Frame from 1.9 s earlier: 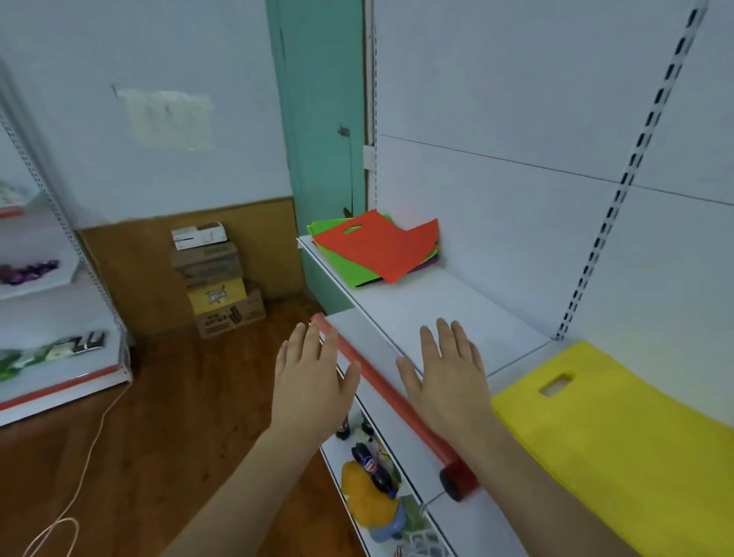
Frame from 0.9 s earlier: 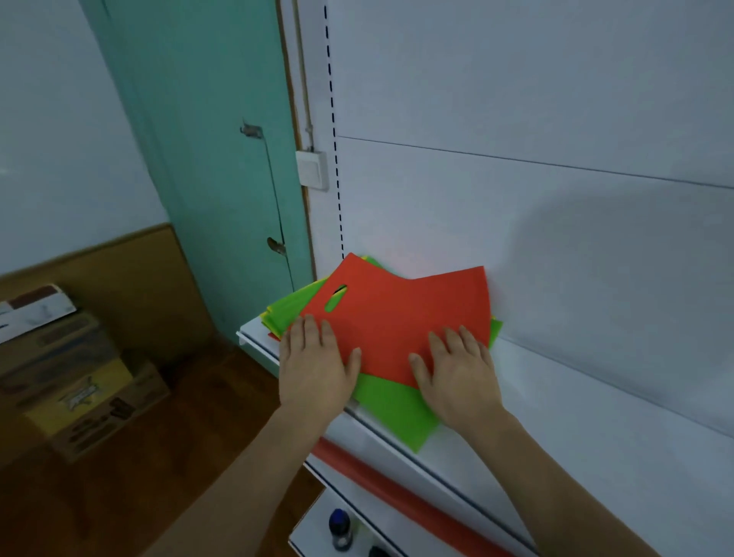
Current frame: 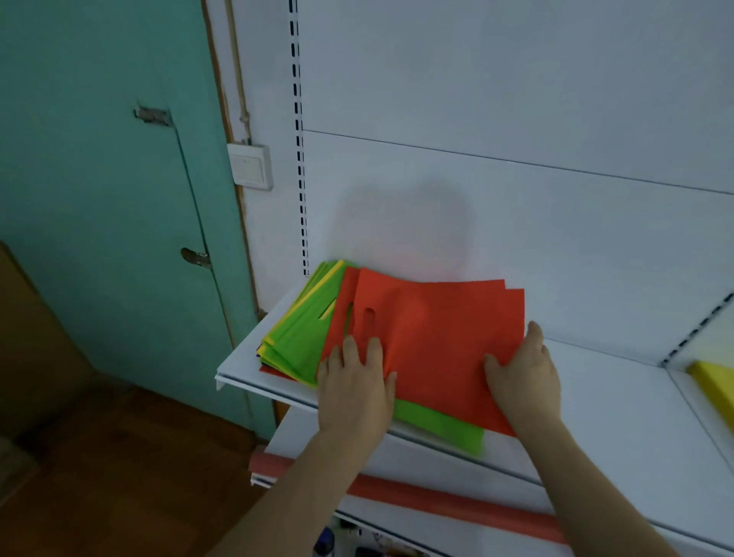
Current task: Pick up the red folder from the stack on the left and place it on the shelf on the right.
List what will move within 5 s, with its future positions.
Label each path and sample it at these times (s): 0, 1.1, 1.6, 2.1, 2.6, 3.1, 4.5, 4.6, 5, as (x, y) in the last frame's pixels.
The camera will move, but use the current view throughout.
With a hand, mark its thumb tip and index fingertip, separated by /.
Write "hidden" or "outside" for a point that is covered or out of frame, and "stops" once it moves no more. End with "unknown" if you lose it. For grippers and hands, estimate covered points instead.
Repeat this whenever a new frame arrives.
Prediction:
red folder bags: (434, 345) (481, 285) (640, 390) outside hidden hidden outside outside outside
left hand: (393, 373)/(373, 341) (379, 296)/(394, 303) (497, 338)/(514, 324) outside outside outside outside outside outside
right hand: (490, 362)/(531, 336) (578, 356)/(573, 355) outside unknown

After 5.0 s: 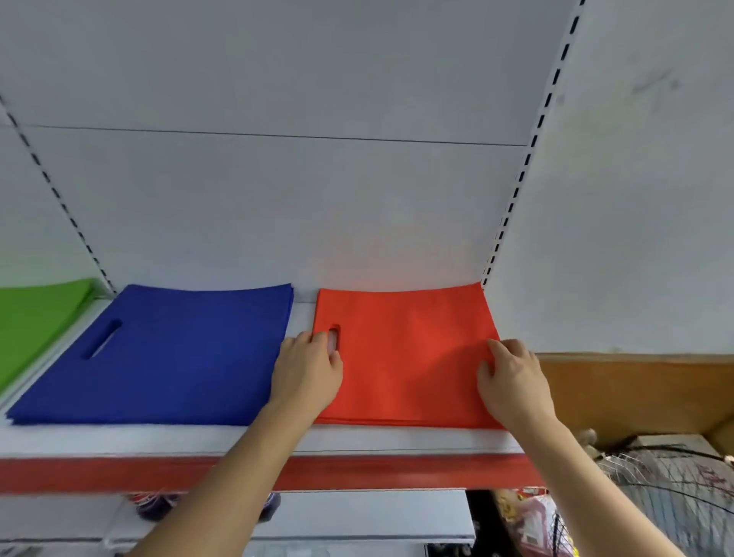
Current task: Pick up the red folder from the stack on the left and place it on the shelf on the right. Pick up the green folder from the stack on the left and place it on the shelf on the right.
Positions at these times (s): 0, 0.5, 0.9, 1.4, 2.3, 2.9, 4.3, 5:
red folder bags: (407, 357) (408, 356) (238, 340) stops
left hand: (334, 349)/(325, 354) (332, 341)/(318, 337) (222, 366)/(195, 335) outside outside outside outside outside
right hand: (488, 370)/(491, 360) (462, 359)/(484, 341) (317, 373)/(340, 338) outside outside outside outside outside

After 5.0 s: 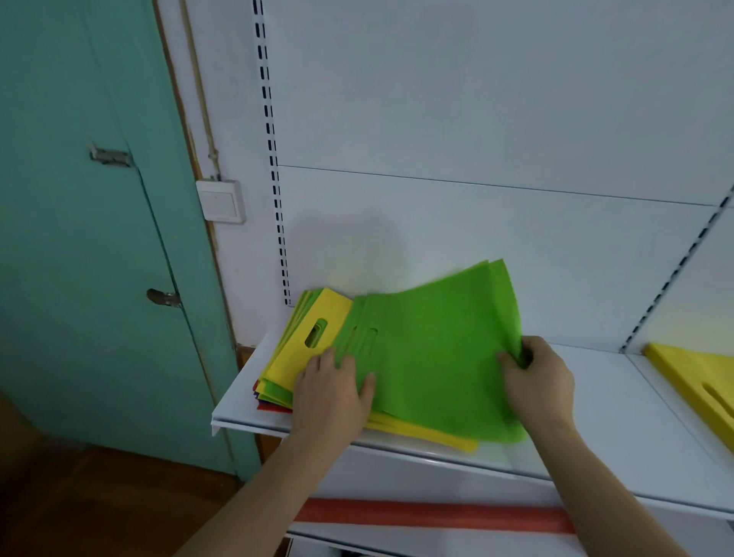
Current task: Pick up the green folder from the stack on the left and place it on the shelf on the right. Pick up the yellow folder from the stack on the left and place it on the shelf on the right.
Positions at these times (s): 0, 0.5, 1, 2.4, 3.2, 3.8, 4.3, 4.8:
green folder bags: (434, 354) (459, 294) (443, 302) outside outside outside outside outside
left hand: (370, 375)/(350, 371) (354, 299)/(360, 293) (355, 321)/(356, 315) outside outside outside outside outside
right hand: (503, 361)/(510, 355) (543, 329)/(555, 335) (524, 357)/(523, 355) outside outside outside outside outside

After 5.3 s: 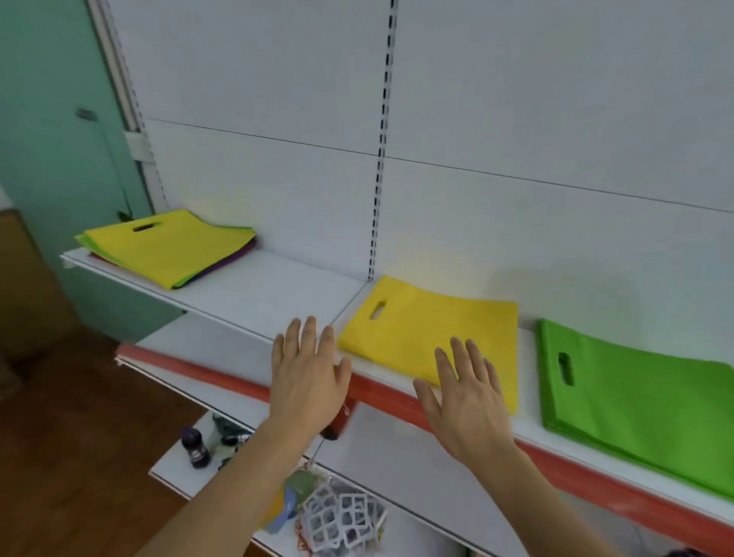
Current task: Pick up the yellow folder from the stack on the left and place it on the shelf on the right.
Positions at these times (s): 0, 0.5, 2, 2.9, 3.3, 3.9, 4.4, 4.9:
yellow folder bags: (170, 245) (170, 245) (235, 272) (254, 241) (262, 229) (329, 292) (443, 351) (454, 345)
left hand: (346, 360)/(326, 331) (174, 336)/(159, 314) (155, 265)/(154, 263) (166, 213)/(169, 205) (162, 214)/(169, 221) (235, 249)/(244, 251) (336, 310)/(351, 296) (376, 316)/(380, 299)
right hand: (420, 381)/(440, 357) (230, 336)/(260, 313) (211, 278)/(234, 271) (238, 226)/(238, 215) (245, 253)/(257, 237) (313, 328)/(319, 316) (485, 424)/(500, 395) (509, 380)/(522, 359)

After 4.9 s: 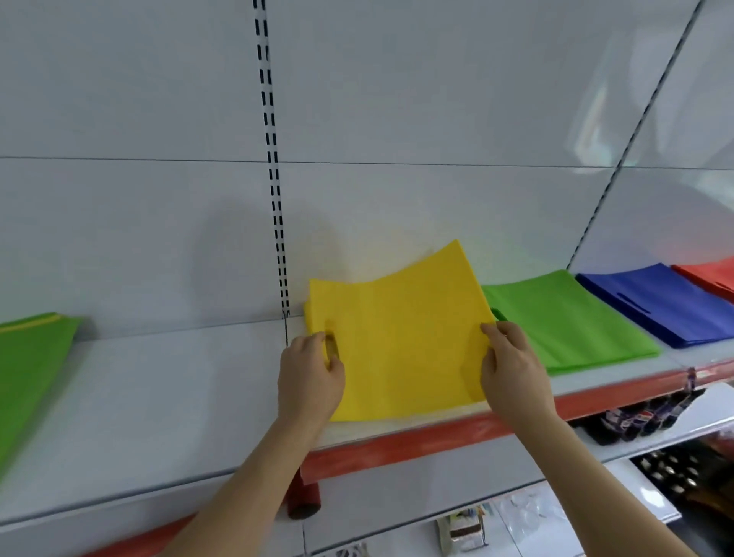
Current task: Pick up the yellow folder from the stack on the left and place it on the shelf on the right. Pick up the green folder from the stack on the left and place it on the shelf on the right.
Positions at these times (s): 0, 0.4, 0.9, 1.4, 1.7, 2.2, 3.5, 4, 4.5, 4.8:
green folder bags: (28, 373) (28, 373) (28, 373) (28, 373) (28, 373) (28, 373) outside outside outside outside
left hand: (333, 358)/(323, 335) (345, 365)/(325, 356) (332, 363)/(317, 372) (286, 389)/(252, 368) (139, 459)/(98, 434) outside outside outside outside outside
right hand: (494, 357)/(489, 332) (470, 364)/(472, 344) (447, 360)/(459, 344) (390, 377)/(398, 344) (263, 429)/(280, 382) outside/(53, 433) (22, 428)/(96, 385) (81, 366)/(82, 389) (51, 368)/(58, 387) (92, 398)/(86, 384)

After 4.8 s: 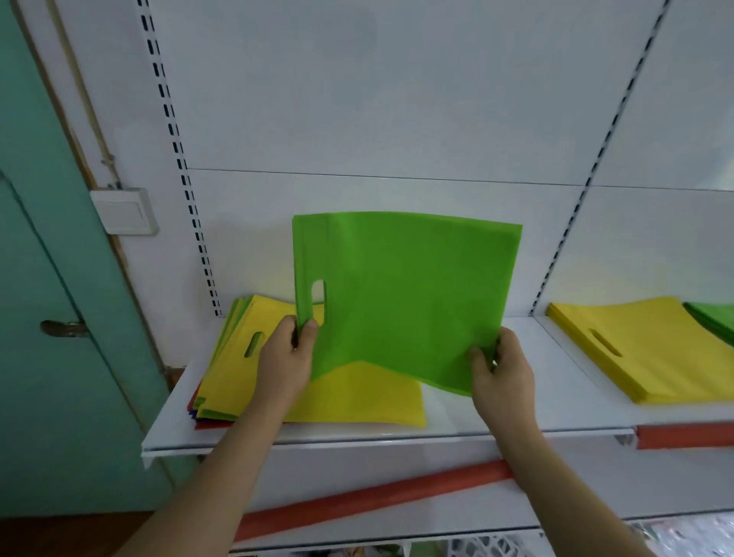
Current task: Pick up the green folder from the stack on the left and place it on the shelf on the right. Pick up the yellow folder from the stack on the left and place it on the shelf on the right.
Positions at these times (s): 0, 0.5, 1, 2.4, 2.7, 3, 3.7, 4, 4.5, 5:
green folder bags: (404, 296) (541, 318) outside outside outside outside outside outside outside hidden
left hand: (312, 323)/(303, 345) (420, 319)/(436, 324) (678, 373)/(695, 368) outside outside/(717, 345) outside/(717, 347) outside outside/(729, 354) (724, 468)/(658, 440) (511, 472)/(453, 454)
right hand: (478, 356)/(482, 344) (662, 396)/(694, 379) outside outside outside outside outside outside outside/(713, 395) (553, 423)/(520, 379)

